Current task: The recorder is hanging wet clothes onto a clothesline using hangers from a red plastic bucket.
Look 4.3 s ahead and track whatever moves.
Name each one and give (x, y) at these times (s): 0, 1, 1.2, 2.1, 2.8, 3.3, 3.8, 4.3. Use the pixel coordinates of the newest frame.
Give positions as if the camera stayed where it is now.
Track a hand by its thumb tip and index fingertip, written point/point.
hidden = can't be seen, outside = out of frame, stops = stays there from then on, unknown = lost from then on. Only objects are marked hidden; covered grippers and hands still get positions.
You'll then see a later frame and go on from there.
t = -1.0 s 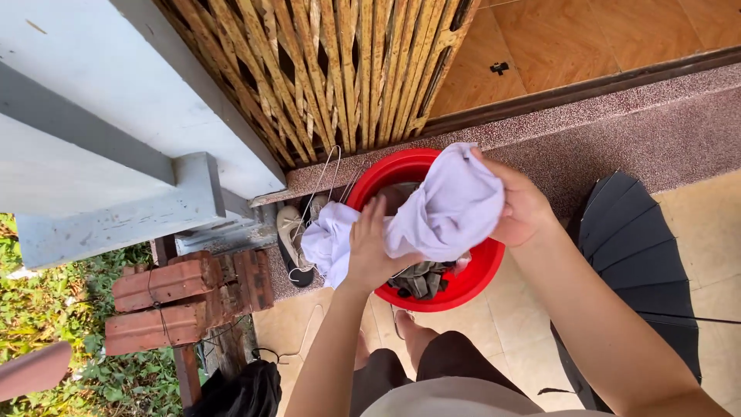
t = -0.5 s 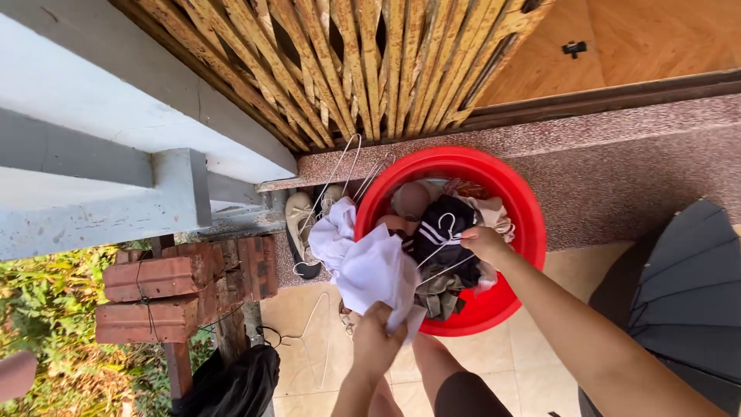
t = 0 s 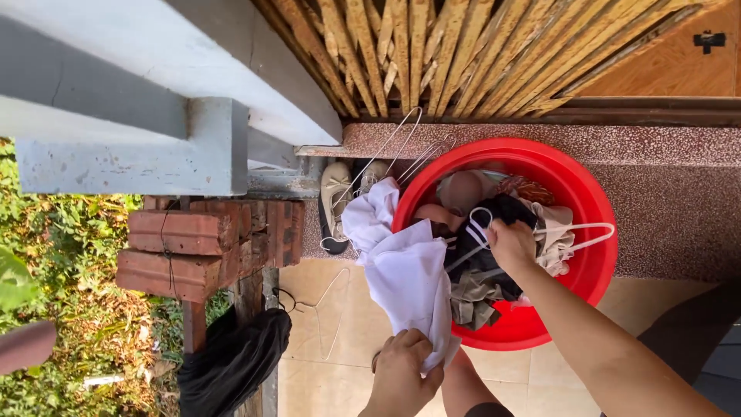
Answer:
white shirt: (403, 269) outside outside outside outside outside outside outside
white wire hanger: (521, 246) outside outside hidden hidden hidden outside hidden
left hand: (434, 371)/(431, 359) outside outside outside outside outside unknown
right hand: (484, 230)/(495, 232) outside outside unknown

